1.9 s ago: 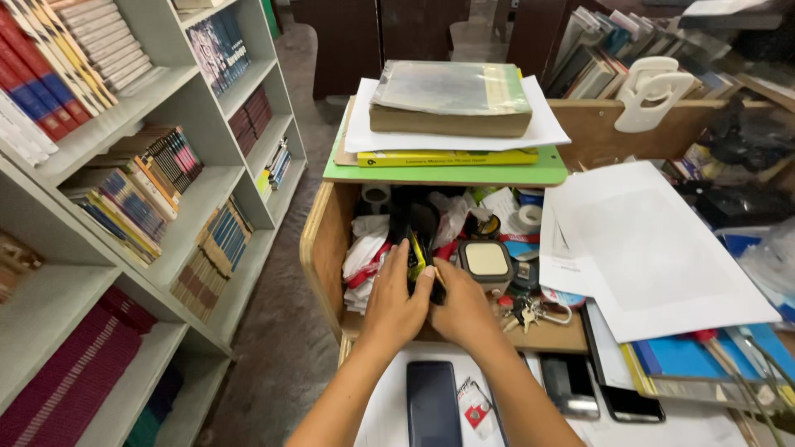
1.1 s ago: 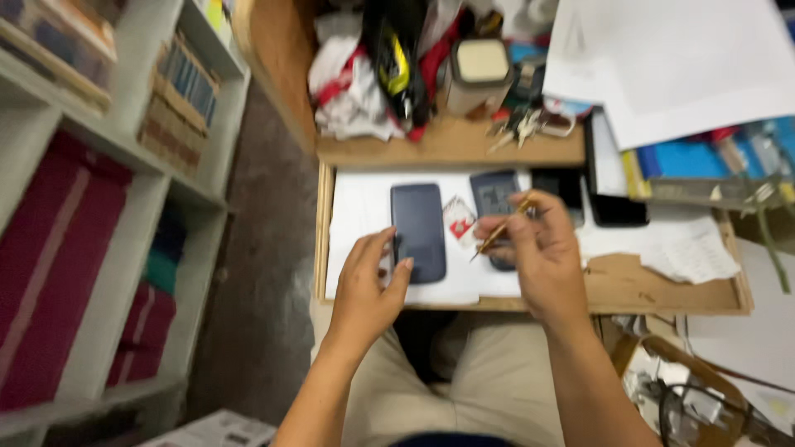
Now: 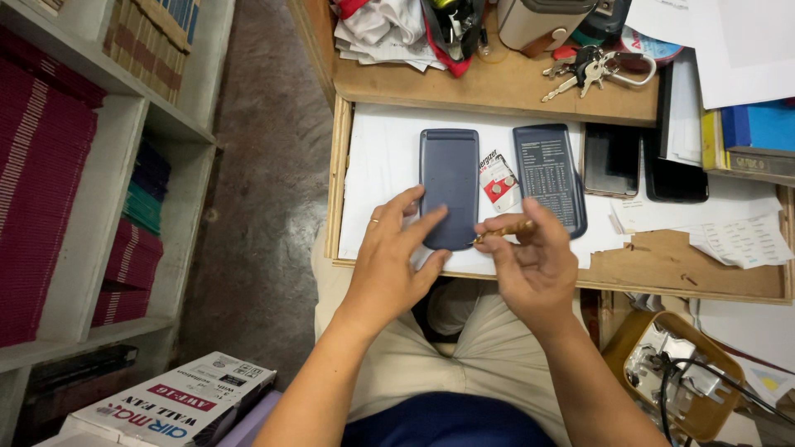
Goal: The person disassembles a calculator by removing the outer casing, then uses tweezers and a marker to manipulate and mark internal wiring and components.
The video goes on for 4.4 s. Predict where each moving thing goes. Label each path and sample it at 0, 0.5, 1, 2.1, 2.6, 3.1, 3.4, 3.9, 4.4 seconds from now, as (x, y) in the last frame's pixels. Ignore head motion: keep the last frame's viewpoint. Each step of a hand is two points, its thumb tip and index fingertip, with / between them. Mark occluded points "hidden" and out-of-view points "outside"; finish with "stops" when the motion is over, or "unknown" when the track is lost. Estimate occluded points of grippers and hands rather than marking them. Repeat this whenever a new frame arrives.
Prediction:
gold precision screwdriver: (507, 231) hidden hidden (580, 205) (578, 210) (560, 205) (535, 94) (500, 17) hidden
black zippered tool pouch: (455, 17) (455, 17) (455, 17) (455, 17) (455, 17) (455, 17) (455, 17) (455, 17) outside
left hand: (443, 254)/(441, 211) (445, 253)/(446, 214) (445, 254)/(445, 215) (451, 253)/(448, 213) (506, 250)/(500, 243) (497, 241)/(499, 243) (471, 212)/(478, 205) (438, 70)/(447, 62) outside
right hand: (492, 242)/(534, 196) (472, 266)/(471, 261) (475, 259)/(471, 258) (589, 206)/(640, 167) (581, 214)/(646, 167) (530, 215)/(538, 187) (531, 128)/(530, 106) (504, 43)/(503, 47) (489, 4)/outside

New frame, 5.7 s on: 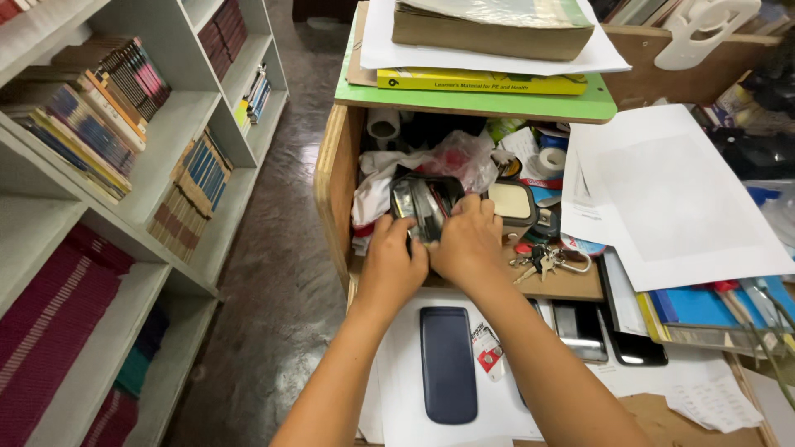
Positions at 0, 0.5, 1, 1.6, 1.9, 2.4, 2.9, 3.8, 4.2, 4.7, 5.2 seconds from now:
black zippered tool pouch: (425, 214) (428, 214) (431, 212) (435, 211) (435, 212) (430, 218) (430, 220) (425, 217) (433, 222) (439, 222) (447, 219)
left hand: (414, 242)/(415, 224) (413, 242)/(414, 230) (426, 238)/(421, 223) (439, 215)/(435, 206) (440, 212)/(436, 207) (415, 226)/(412, 235) (417, 223)/(414, 230) (424, 226)/(410, 222) (426, 225)/(412, 220) (436, 228)/(413, 215) (437, 236)/(420, 206)
right hand: (432, 248)/(449, 234) (429, 238)/(453, 214) (446, 219)/(455, 225) (455, 231)/(451, 229) (453, 228)/(452, 227) (453, 225)/(457, 221) (440, 236)/(440, 235) (428, 197)/(436, 197) (425, 201)/(433, 200) (480, 158)/(476, 145) (579, 206)/(572, 195)

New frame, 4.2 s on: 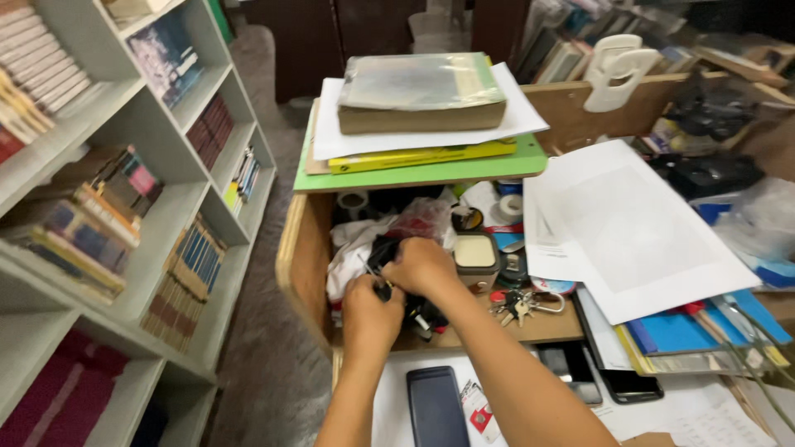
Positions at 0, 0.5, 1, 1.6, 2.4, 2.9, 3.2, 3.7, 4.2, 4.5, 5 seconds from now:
dark blue calculator: (437, 416) (437, 416) (437, 416) (437, 416) (437, 416) (437, 416) (440, 435) (415, 438) (399, 444) stops
black-handled screwdriver: hidden hidden (504, 271) (501, 366) outside outside outside outside outside stops
black zippered tool pouch: (404, 283) (412, 283) (419, 290) (421, 290) (405, 346) stops
left hand: (395, 289)/(382, 285) (403, 290)/(381, 281) (403, 300)/(384, 272) (420, 272)/(415, 245) outside outside/(470, 446) (471, 434)/(451, 411) (418, 411)/(396, 395) outside outside outside
right hand: (388, 267)/(398, 264) (426, 225)/(422, 213) (519, 258)/(513, 247) (501, 371)/(511, 320) outside/(498, 425) outside outside outside outside outside outside

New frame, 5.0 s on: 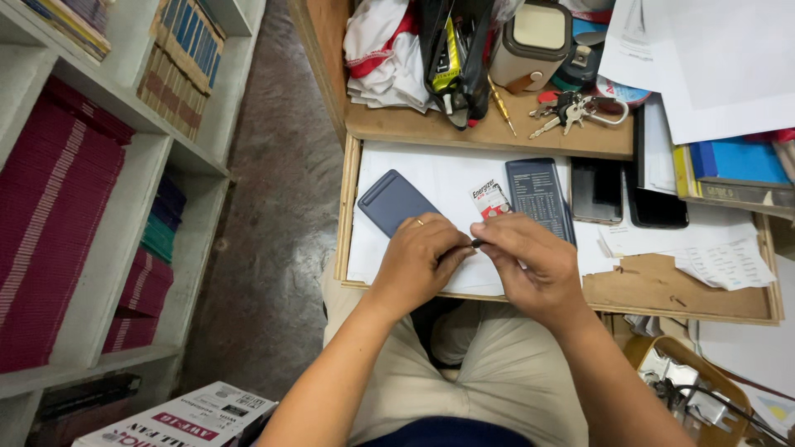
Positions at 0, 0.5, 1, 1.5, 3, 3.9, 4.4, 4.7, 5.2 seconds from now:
black-handled screwdriver: (479, 242) (484, 236) (482, 233) (484, 240) (455, 277) (468, 257) (580, 198) (574, 227) (591, 222)
left hand: (468, 252)/(468, 248) (468, 247)/(480, 240) (474, 245)/(462, 244) (451, 269)/(455, 233) (325, 213)/(329, 185) (390, 248)/(404, 203) (399, 258)/(410, 198) (403, 260)/(413, 202) (395, 259)/(427, 205)
right hand: (479, 243)/(475, 234) (487, 234)/(480, 219) (461, 243)/(466, 220) (463, 246)/(466, 230) (462, 275)/(459, 267) (478, 262)/(475, 250) (565, 200)/(566, 196) (561, 231)/(560, 224) (574, 232)/(577, 210)

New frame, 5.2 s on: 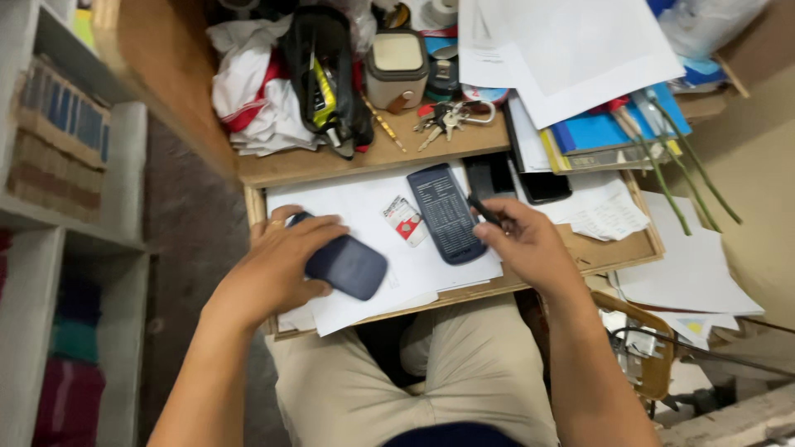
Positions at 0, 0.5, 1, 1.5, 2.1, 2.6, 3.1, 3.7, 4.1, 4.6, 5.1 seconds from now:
black-handled screwdriver: (488, 215) (428, 231) (406, 240) hidden hidden (395, 247) (401, 250) (399, 245) (408, 233) (426, 220) (418, 226)
left hand: (322, 297)/(341, 236) (351, 305)/(331, 242) (381, 276)/(381, 246) (381, 269)/(381, 260) (388, 258)/(384, 258) (386, 260)/(392, 260) (392, 257)/(389, 258) (393, 253)/(381, 255) (375, 281)/(365, 232) (349, 294)/(340, 235) (350, 294)/(343, 237)
right hand: (477, 227)/(474, 207) (419, 243)/(435, 203) (403, 252)/(419, 208) (379, 262)/(371, 249) (386, 251)/(379, 246) (396, 252)/(395, 219) (381, 255)/(386, 231) (388, 253)/(386, 232) (390, 247)/(391, 226) (407, 238)/(410, 211) (400, 245)/(402, 223)

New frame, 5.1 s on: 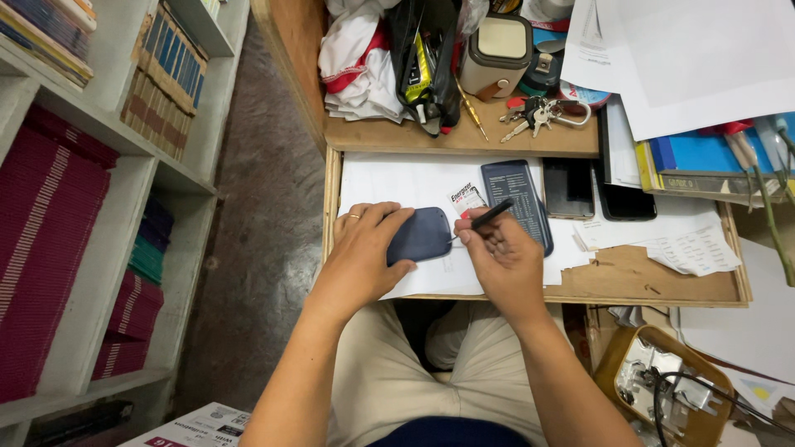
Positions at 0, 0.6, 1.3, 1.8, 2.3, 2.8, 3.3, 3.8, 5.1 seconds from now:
black-handled screwdriver: (487, 217) (485, 216) (448, 230) (438, 234) (546, 228) (480, 213) (433, 235) hidden hidden
left hand: (406, 269)/(410, 213) (406, 268)/(409, 215) (408, 272)/(412, 214) (408, 273)/(410, 216) (415, 274)/(419, 216) (415, 285)/(417, 221) (389, 283)/(388, 226) (397, 283)/(408, 252) (421, 263)/(414, 257)
right hand: (464, 233)/(471, 210) (464, 231)/(470, 211) (449, 242)/(451, 237) (449, 248)/(458, 237) (543, 251)/(541, 244) (469, 226)/(464, 211) (426, 246)/(439, 205) (399, 265)/(389, 245) (411, 247)/(393, 235)

